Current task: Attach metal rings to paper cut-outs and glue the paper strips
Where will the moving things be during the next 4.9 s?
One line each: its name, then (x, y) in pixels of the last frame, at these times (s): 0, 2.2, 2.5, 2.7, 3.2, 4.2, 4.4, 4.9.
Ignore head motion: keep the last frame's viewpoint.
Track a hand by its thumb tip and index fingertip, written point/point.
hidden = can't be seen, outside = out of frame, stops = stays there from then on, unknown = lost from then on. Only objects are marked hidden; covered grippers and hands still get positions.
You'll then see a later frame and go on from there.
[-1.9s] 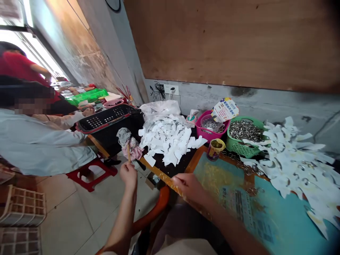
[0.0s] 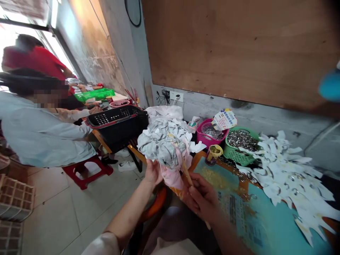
long wooden glue brush: (193, 190) (249, 178) (250, 156) (251, 136) (249, 135) (229, 139) stops
bunch of grey and pink cut-outs: (165, 154) (137, 137) (137, 134) (137, 138) stops
pale notched paper cut-out: hidden hidden hidden hidden hidden (197, 171) (210, 190) (211, 200)
left hand: (152, 159)/(167, 155) (141, 135)/(136, 132) (141, 135)/(139, 132) (154, 139)/(152, 137) (156, 131)/(156, 130) (199, 166)/(206, 164) (209, 201)/(228, 208) (210, 172)/(211, 158)
right hand: (190, 186)/(183, 175) (255, 186)/(250, 179) (253, 153)/(251, 153) (247, 137)/(248, 141) (242, 135)/(242, 139) (223, 138)/(225, 145) (224, 140)/(226, 146) (221, 142)/(222, 148)

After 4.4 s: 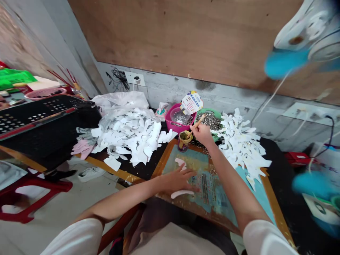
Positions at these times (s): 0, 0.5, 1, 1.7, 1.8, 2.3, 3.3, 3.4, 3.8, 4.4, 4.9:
long wooden glue brush: (195, 126) (194, 128) (198, 141) (202, 156) (210, 152) (226, 172) (237, 146) (242, 143) (230, 183) (204, 205) (200, 207)
pale notched paper cut-out: (183, 178) (185, 188) stops
left hand: (184, 189)/(200, 191) (182, 161)/(181, 146) (187, 149)/(182, 139) (187, 150)/(181, 141) (187, 151)/(179, 140) (187, 151)/(179, 141) (189, 147)/(180, 141) (188, 147)/(180, 138) (189, 149)/(181, 137) (184, 159)/(182, 147) (183, 156)/(185, 145)
right hand: (191, 126)/(194, 132) (189, 129)/(191, 134) (194, 138)/(194, 144) (196, 150)/(196, 156) (201, 149)/(199, 155) (215, 165)/(211, 164) (256, 154)/(249, 156) (265, 157)/(257, 150) (232, 180)/(227, 179) (203, 203)/(197, 200) (201, 213)/(198, 208)

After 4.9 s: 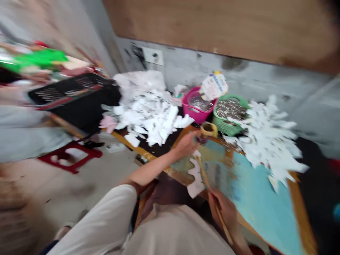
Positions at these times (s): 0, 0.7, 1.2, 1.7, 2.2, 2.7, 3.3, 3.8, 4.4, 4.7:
long wooden glue brush: (211, 195) (216, 203) (291, 190) (220, 121) (262, 145) (251, 175) (242, 181) (236, 172) (236, 177) (236, 181)
left hand: (200, 144)/(203, 133) (197, 190)/(195, 162) (197, 189)/(197, 162) (202, 149)/(196, 132) (205, 144)/(204, 132) (206, 144)/(201, 124) (198, 194)/(199, 166) (198, 195)/(198, 163) stops
right hand: (212, 201)/(210, 195) (216, 205)/(212, 200) (274, 183)/(277, 182) (213, 123)/(218, 129) (263, 139)/(267, 148) (257, 173)/(257, 170) (241, 179)/(236, 177) (239, 173)/(233, 172) (237, 176)/(232, 177) (238, 179)/(233, 181)

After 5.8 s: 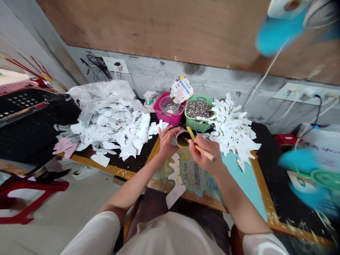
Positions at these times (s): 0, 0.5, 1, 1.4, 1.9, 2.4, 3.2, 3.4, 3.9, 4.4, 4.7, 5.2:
long wooden glue brush: (200, 149) (230, 152) (221, 172) (212, 175) (214, 180) (218, 185) (214, 178) (218, 177) (219, 182) (226, 184) (237, 185) (230, 190)
small glue cup with yellow lid: (182, 138) (181, 135) stops
left hand: (181, 141)/(179, 130) (182, 142)/(175, 130) (181, 140)/(174, 128) (181, 143)/(171, 123) (182, 143)/(178, 132) (179, 196)/(178, 174) (179, 200)/(176, 173) (179, 200)/(177, 173) (179, 200)/(177, 175) (178, 203)/(178, 191) (178, 202)/(181, 198) (176, 200)/(179, 201)
right hand: (191, 143)/(197, 151) (237, 148)/(237, 158) (233, 168)/(235, 172) (216, 169)/(213, 173) (215, 176)/(211, 180) (215, 178)/(211, 185) (215, 172)/(213, 179) (215, 172)/(212, 179) (213, 174)/(211, 183) (223, 177)/(220, 185) (231, 178)/(227, 184) (230, 183)/(225, 189)

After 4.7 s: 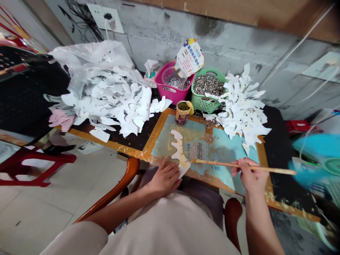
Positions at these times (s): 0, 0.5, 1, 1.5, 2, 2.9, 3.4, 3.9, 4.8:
long wooden glue brush: (243, 166) (234, 171) (243, 175) (238, 174) (229, 171) (247, 127) (232, 75) (230, 104) (229, 135)
left hand: (179, 178)/(182, 175) (177, 177)/(181, 178) (176, 176)/(180, 177) (175, 176)/(179, 176) (175, 175)/(180, 175) (178, 173)/(180, 170) (171, 165)/(174, 158) (168, 138)/(165, 127) (171, 144)/(175, 134)
right hand: (237, 160)/(231, 165) (235, 165)/(229, 170) (237, 174)/(236, 175) (236, 174)/(236, 175) (229, 171)/(228, 169) (239, 122)/(235, 125) (213, 71)/(210, 84) unknown

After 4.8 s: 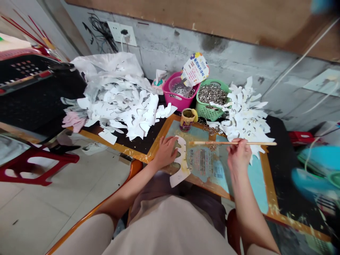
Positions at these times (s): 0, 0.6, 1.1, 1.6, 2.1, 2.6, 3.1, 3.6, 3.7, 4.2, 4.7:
long wooden glue brush: (233, 143) (216, 142) (216, 140) (216, 144) (218, 145) (221, 142) (214, 147) (214, 153) (219, 151) (221, 152) (234, 178)
right hand: (245, 139)/(236, 143) (220, 139)/(219, 142) (220, 136)/(219, 140) (219, 140)/(218, 143) (219, 142)/(218, 145) (222, 139)/(221, 143) (217, 147)/(216, 145) (217, 152)/(215, 150) (217, 152)/(216, 150) (221, 151)/(219, 150) (238, 174)/(235, 175)

